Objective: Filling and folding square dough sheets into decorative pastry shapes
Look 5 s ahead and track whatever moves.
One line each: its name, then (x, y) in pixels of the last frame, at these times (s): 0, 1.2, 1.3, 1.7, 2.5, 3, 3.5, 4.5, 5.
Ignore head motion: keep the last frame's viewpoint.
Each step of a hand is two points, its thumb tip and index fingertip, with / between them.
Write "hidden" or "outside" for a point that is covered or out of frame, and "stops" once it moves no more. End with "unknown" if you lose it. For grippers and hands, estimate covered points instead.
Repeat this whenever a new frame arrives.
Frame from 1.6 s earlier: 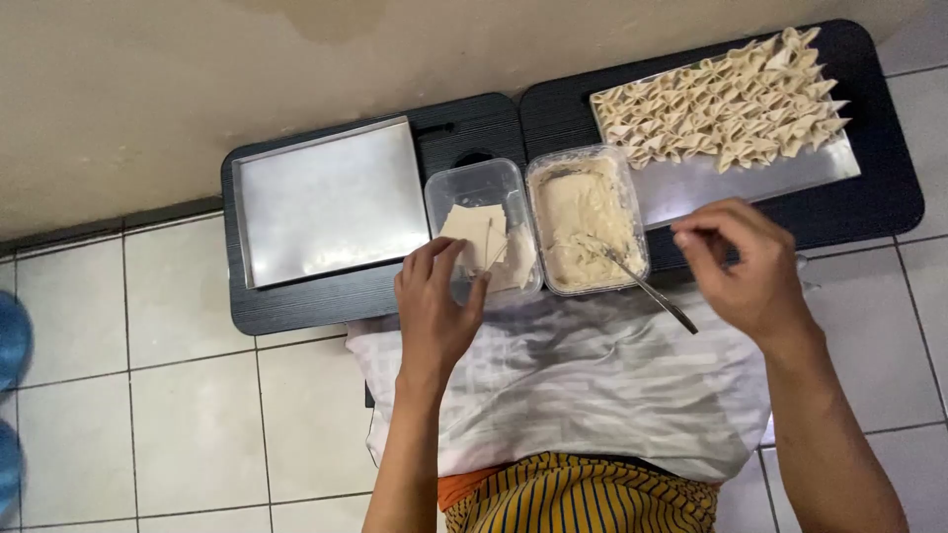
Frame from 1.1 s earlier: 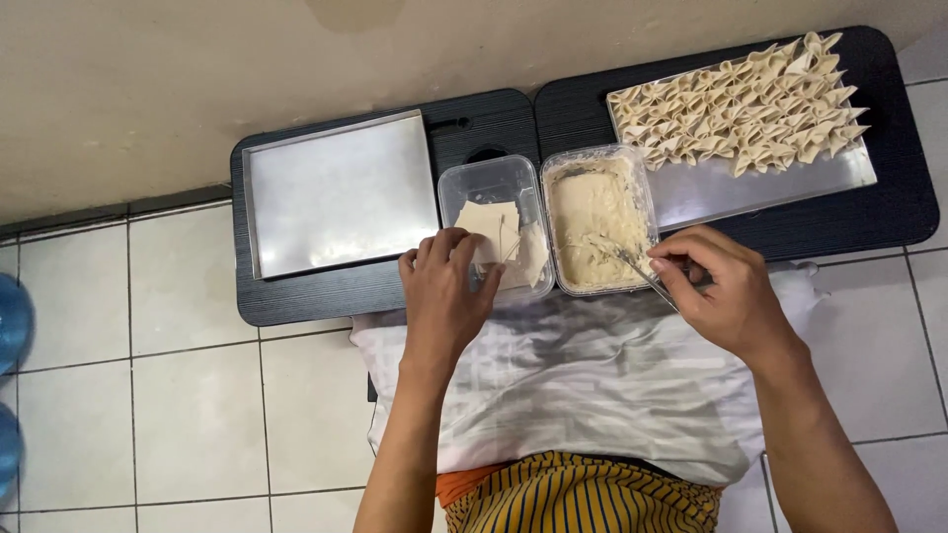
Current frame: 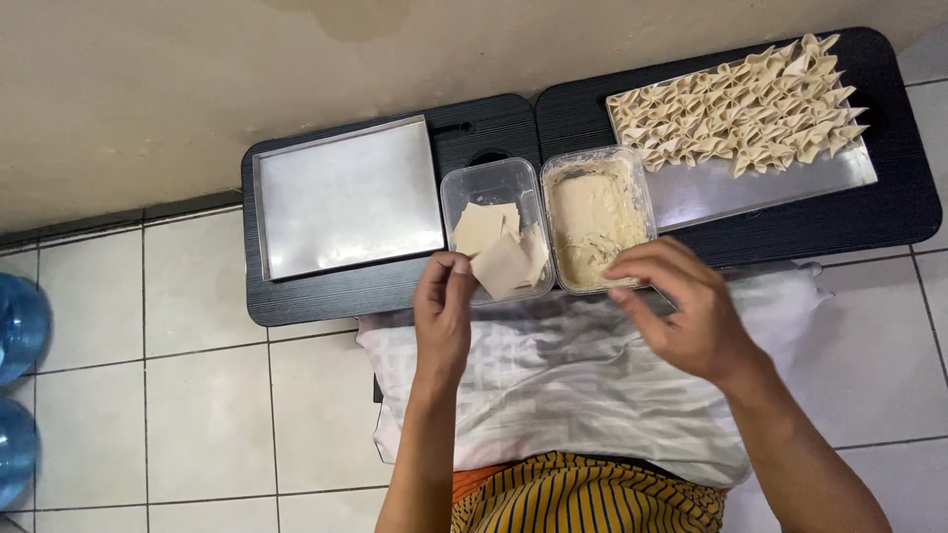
metal fork: (647, 278) (647, 278) (647, 278) (654, 290) (670, 235) (663, 237) (664, 236) (670, 242) (684, 229)
square dough sheet: (501, 266) (555, 284) (546, 288) (524, 266) stops
left hand: (459, 263)/(476, 273) (541, 286)/(563, 269) (536, 284)/(557, 274) (508, 264)/(532, 252) (517, 260)/(537, 250) stops
right hand: (613, 287)/(607, 274) (591, 319)/(583, 307) (616, 317)/(608, 301) (676, 334)/(656, 293) (702, 219)/(676, 228) (681, 238)/(675, 232) (687, 224)/(673, 238) (679, 246)/(668, 237) (707, 216)/(689, 228)

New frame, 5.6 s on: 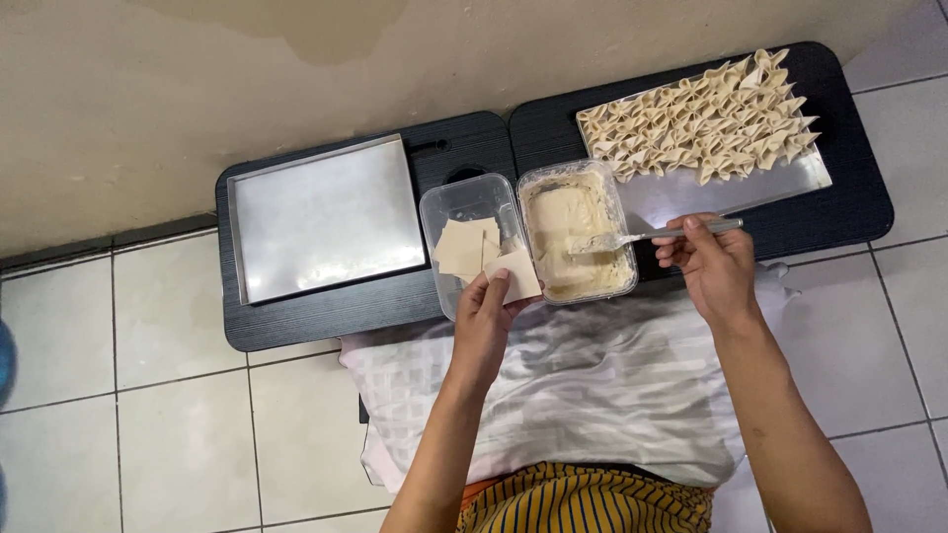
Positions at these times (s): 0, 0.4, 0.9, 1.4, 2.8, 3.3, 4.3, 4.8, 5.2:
metal fork: (656, 234) (669, 231) (654, 238) (632, 244) (687, 227) (705, 226) (740, 226) (737, 229) (664, 266)
square dough sheet: (512, 277) (513, 277) (511, 276) (510, 276) (518, 280) (523, 276) (537, 270) stops
left hand: (502, 273)/(522, 264) (504, 273)/(523, 265) (502, 272)/(520, 263) (501, 272)/(519, 261) (505, 274)/(529, 273) (507, 270)/(534, 274) (517, 266)/(536, 290) (520, 265)/(540, 285) (522, 265)/(540, 293)
right hand: (690, 219)/(672, 223) (711, 215)/(692, 220) (684, 218)/(671, 235) (640, 245)/(632, 237) (717, 230)/(698, 224) (740, 231)/(715, 222) (780, 232)/(754, 224) (775, 232)/(752, 222) (706, 271)/(683, 261)

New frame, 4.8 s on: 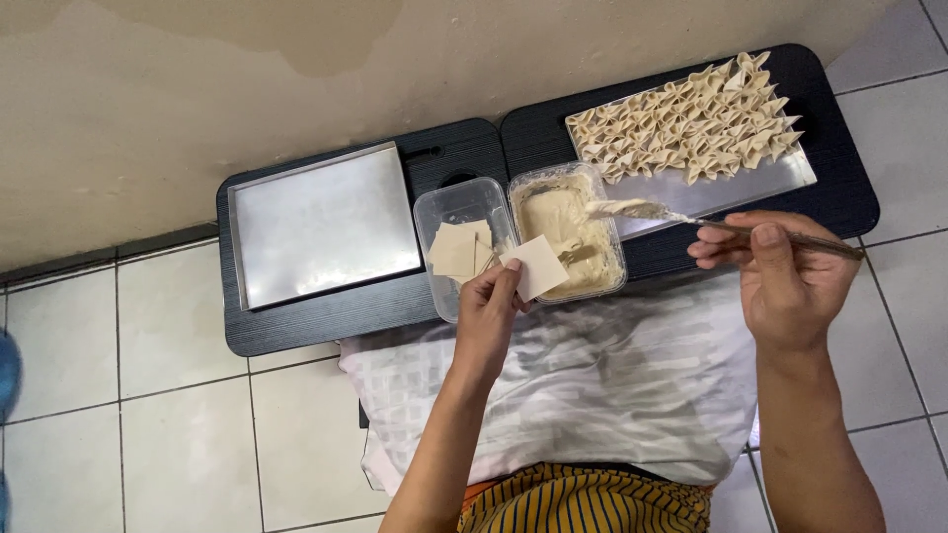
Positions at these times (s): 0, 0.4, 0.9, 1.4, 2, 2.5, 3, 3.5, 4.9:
metal fork: (723, 227) (654, 265) (640, 266) (644, 272) (641, 284) (653, 269) (649, 286) stops
square dough sheet: (535, 268) (537, 270) (529, 268) (526, 260) (524, 254) (524, 251) (527, 263) (519, 259) (528, 263)
right hand: (759, 229)/(737, 220) (694, 268)/(671, 260) (679, 269)/(652, 262) (675, 288)/(655, 268) (664, 298)/(651, 290) (673, 286)/(662, 264) (675, 306)/(655, 292) (673, 300)/(657, 279) (674, 300)/(666, 282)

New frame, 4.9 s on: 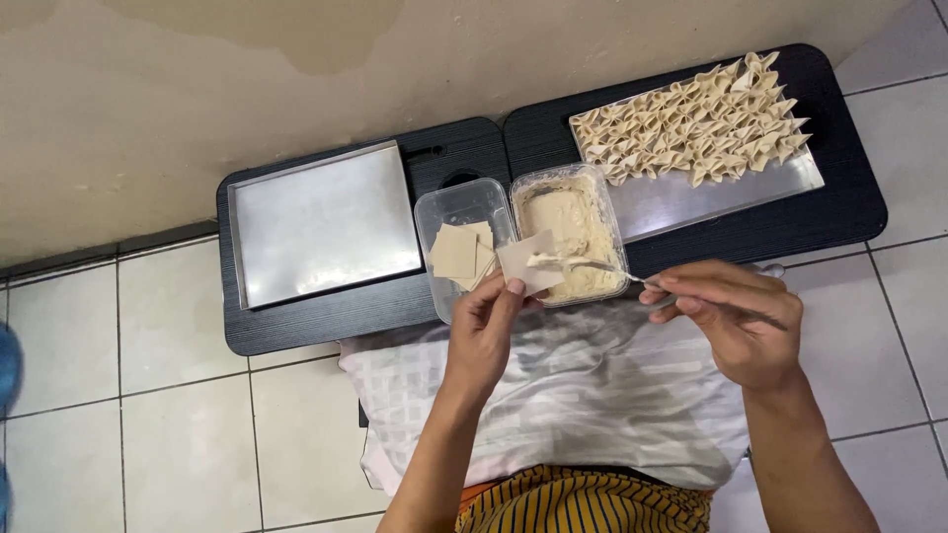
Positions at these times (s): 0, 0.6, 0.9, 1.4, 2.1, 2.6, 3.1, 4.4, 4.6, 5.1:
metal fork: (658, 287) (652, 297) (651, 301) (648, 303) (652, 297) (652, 299) (654, 299) (658, 299) (653, 304) (653, 310)
left hand: (518, 285)/(543, 289) (507, 278)/(544, 289) (511, 285)/(531, 305) (503, 281)/(535, 302) (510, 289)/(528, 292) (509, 281)/(513, 323) (518, 283)/(547, 293) (518, 292)/(537, 300) (512, 290)/(523, 323) (500, 286)/(512, 320)
right hand: (678, 303)/(670, 285) (679, 312)/(662, 304) (672, 317)/(657, 295) (665, 324)/(650, 306) (668, 315)/(657, 295) (682, 313)/(661, 308) (675, 317)/(665, 299) (672, 315)/(660, 295) (670, 324)/(657, 314) (675, 328)/(654, 303)

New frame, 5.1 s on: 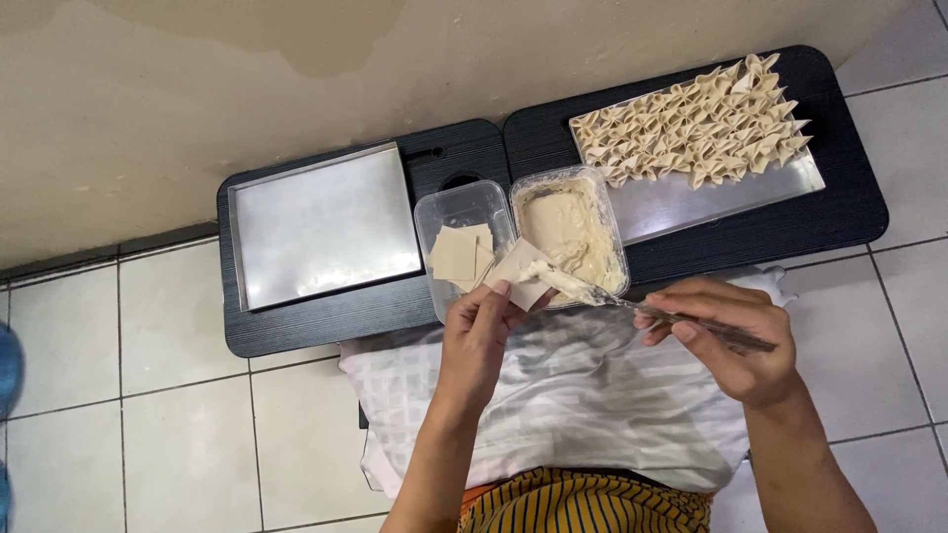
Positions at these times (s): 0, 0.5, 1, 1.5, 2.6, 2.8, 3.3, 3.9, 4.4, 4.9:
left hand: (500, 287)/(512, 321) (515, 295)/(539, 302) (499, 280)/(536, 290) (511, 285)/(534, 302) (512, 288)/(532, 314) (500, 284)/(525, 307) (517, 288)/(533, 319) (491, 284)/(527, 292) (505, 296)/(533, 300) (491, 290)/(519, 300)
right hand: (675, 329)/(654, 304) (673, 328)/(659, 315) (672, 319)/(659, 309) (666, 321)/(655, 313) (681, 323)/(668, 313) (677, 331)/(668, 320) (678, 332)/(660, 307) (685, 349)/(666, 338) (676, 345)/(656, 327) (688, 337)/(671, 321)

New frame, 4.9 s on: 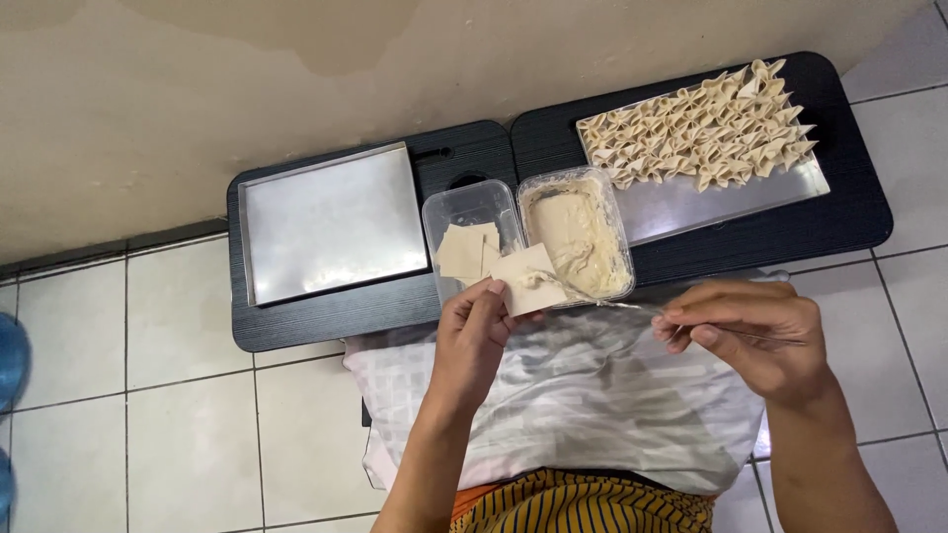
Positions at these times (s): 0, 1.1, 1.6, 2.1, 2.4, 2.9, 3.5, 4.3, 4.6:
metal fork: (667, 312) (683, 298) (687, 281) (697, 264) (694, 261) (654, 268) (647, 252) (666, 246) (683, 243)
left hand: (498, 290)/(525, 300) (514, 276)/(540, 294) (511, 274)/(539, 287) (508, 273)/(536, 288) (509, 273)/(536, 283) (499, 275)/(520, 265) (499, 278)/(522, 269) (496, 278)/(519, 267) (493, 280)/(513, 268)
right hand: (693, 337)/(677, 321) (707, 319)/(686, 307) (708, 303)/(689, 289) (718, 284)/(704, 270) (707, 278)/(693, 266) (662, 275)/(644, 263) (659, 250)/(642, 250) (695, 242)/(675, 241) (710, 242)/(689, 240)

